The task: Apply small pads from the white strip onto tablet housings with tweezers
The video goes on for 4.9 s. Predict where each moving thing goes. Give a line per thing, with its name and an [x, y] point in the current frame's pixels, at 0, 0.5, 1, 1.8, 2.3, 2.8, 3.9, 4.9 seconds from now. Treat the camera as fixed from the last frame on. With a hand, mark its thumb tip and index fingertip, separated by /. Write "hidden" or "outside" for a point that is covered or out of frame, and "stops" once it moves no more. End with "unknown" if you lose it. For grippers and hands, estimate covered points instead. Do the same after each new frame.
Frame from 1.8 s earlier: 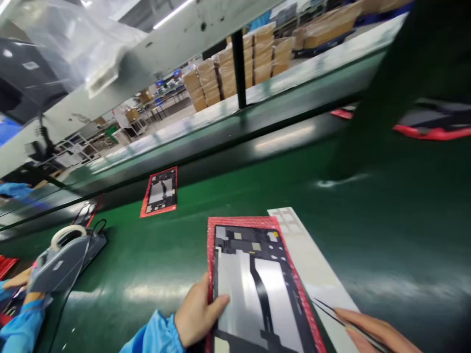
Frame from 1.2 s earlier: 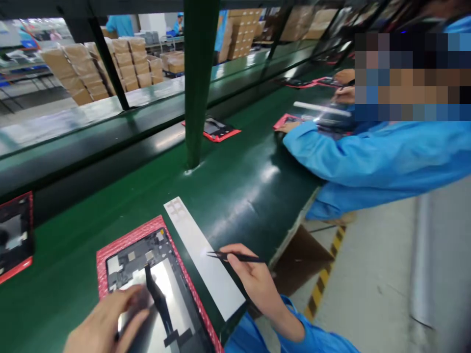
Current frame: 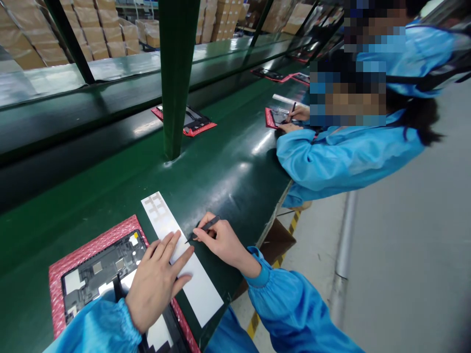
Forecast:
black tweezers: [203, 229] [205, 229] [203, 228] [194, 292] [199, 296] [199, 297] [203, 293] [174, 321]
left hand: [189, 271]/[194, 248] [191, 271]/[194, 247] [190, 271]/[194, 248] [147, 329]/[154, 310] [148, 329]/[157, 309] unknown
right hand: [193, 227]/[199, 232] [195, 228]/[199, 232] [194, 227]/[199, 232] [183, 290]/[188, 299] [185, 293]/[190, 304] [185, 294]/[190, 305] [192, 288]/[197, 298] [169, 323]/[147, 302]

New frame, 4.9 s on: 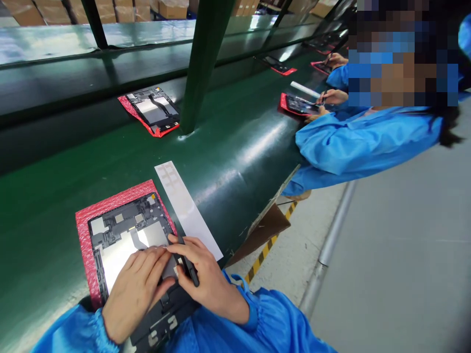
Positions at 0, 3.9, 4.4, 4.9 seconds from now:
black tweezers: [188, 265] [209, 237] [221, 221] [216, 222]
tablet housing on red bubble wrap: [151, 110] [108, 127] [141, 224] [153, 251]
left hand: [173, 278]/[171, 254] [96, 131]/[91, 133] [113, 224]/[115, 221] [113, 278]/[116, 257]
right hand: [182, 267]/[165, 248] [198, 234]/[196, 240] [222, 215]/[208, 212] [212, 216]/[204, 217]

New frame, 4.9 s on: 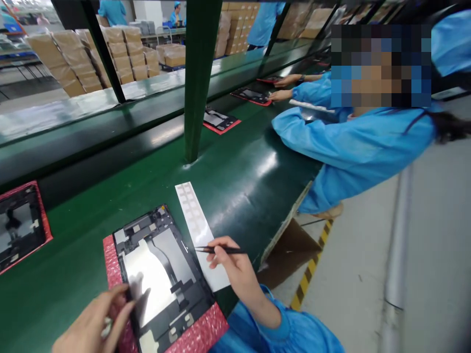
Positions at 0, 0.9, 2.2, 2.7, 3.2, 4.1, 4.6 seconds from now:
black tweezers: [221, 250] [220, 228] [222, 226] [222, 227] [226, 224] [216, 250] [214, 251]
white strip of pads: [200, 233] [207, 242] [202, 236] stops
left hand: [124, 311]/[128, 288] [209, 265]/[214, 244] [209, 266]/[214, 244] [209, 264]/[214, 244] [209, 265]/[214, 245] [179, 277]/[185, 263] [179, 278]/[186, 262]
right hand: [216, 244]/[209, 245] [212, 225]/[217, 230] [213, 223]/[219, 228] [213, 225]/[218, 230] [217, 219]/[224, 224] [204, 248]/[211, 253] [204, 248]/[210, 253]

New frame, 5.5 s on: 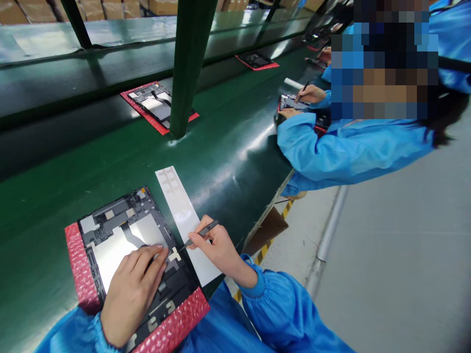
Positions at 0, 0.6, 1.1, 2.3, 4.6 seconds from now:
black tweezers: [199, 234] [199, 235] [206, 229] [176, 235] [207, 225]
tablet housing on red bubble wrap: [135, 269] [135, 269] [135, 269] [135, 269] outside
left hand: [161, 265]/[169, 249] [161, 266]/[170, 248] [154, 267]/[178, 252] [164, 265]/[165, 242] outside
right hand: [188, 232]/[195, 237] [189, 232]/[195, 237] [200, 221]/[205, 228] [179, 261]/[158, 225] [197, 224]/[189, 219]

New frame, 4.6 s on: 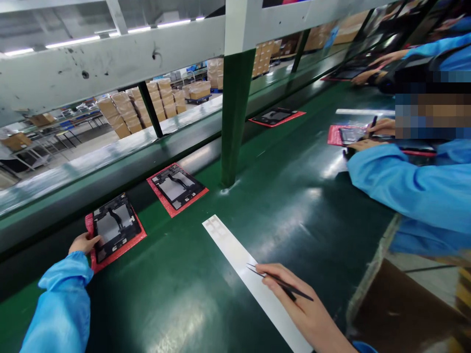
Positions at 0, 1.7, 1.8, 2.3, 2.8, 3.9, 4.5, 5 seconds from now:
black tweezers: [280, 282] [296, 255] [292, 255] [278, 265] [280, 269] [289, 265] [272, 315] [270, 314]
white strip of pads: [254, 279] [254, 279] [254, 279] [267, 312] [258, 298] stops
tablet housing on red bubble wrap: [116, 230] [127, 238] [127, 238] hidden hidden hidden hidden hidden
tablet housing on red bubble wrap: [177, 188] [209, 311] [204, 313] stops
left hand: [98, 222]/[96, 223] [222, 309]/[227, 290] [240, 290]/[243, 274] [263, 318]/[267, 288] [264, 318]/[267, 286] [265, 315]/[272, 291] [224, 341]/[229, 326] [224, 339]/[229, 324]
right hand: [267, 278]/[256, 273] [287, 246]/[281, 252] [284, 245]/[285, 252] [265, 261]/[273, 266] [267, 263]/[274, 271] [278, 257]/[287, 266] [254, 307]/[266, 317] [253, 307]/[264, 317]

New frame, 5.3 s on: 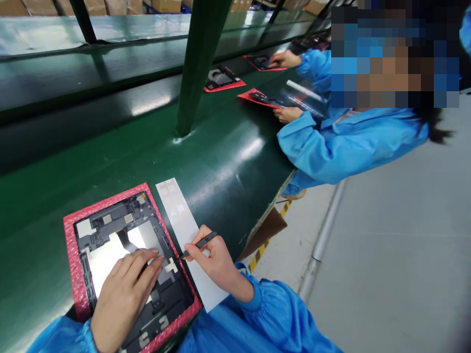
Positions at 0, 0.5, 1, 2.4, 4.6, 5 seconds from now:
black tweezers: [199, 245] [198, 245] [199, 244] [177, 246] [192, 252] [195, 252]
tablet housing on red bubble wrap: [130, 273] [130, 273] [130, 273] [130, 273] [89, 248] outside
left hand: [156, 271]/[163, 258] [154, 272]/[163, 258] [157, 284]/[175, 267] [158, 273]/[165, 259] [53, 234]/[62, 233] outside
right hand: [186, 243]/[193, 249] [186, 243]/[193, 248] [186, 243]/[192, 250] [176, 269]/[159, 236] [184, 261]/[174, 251] [186, 259]/[176, 249]

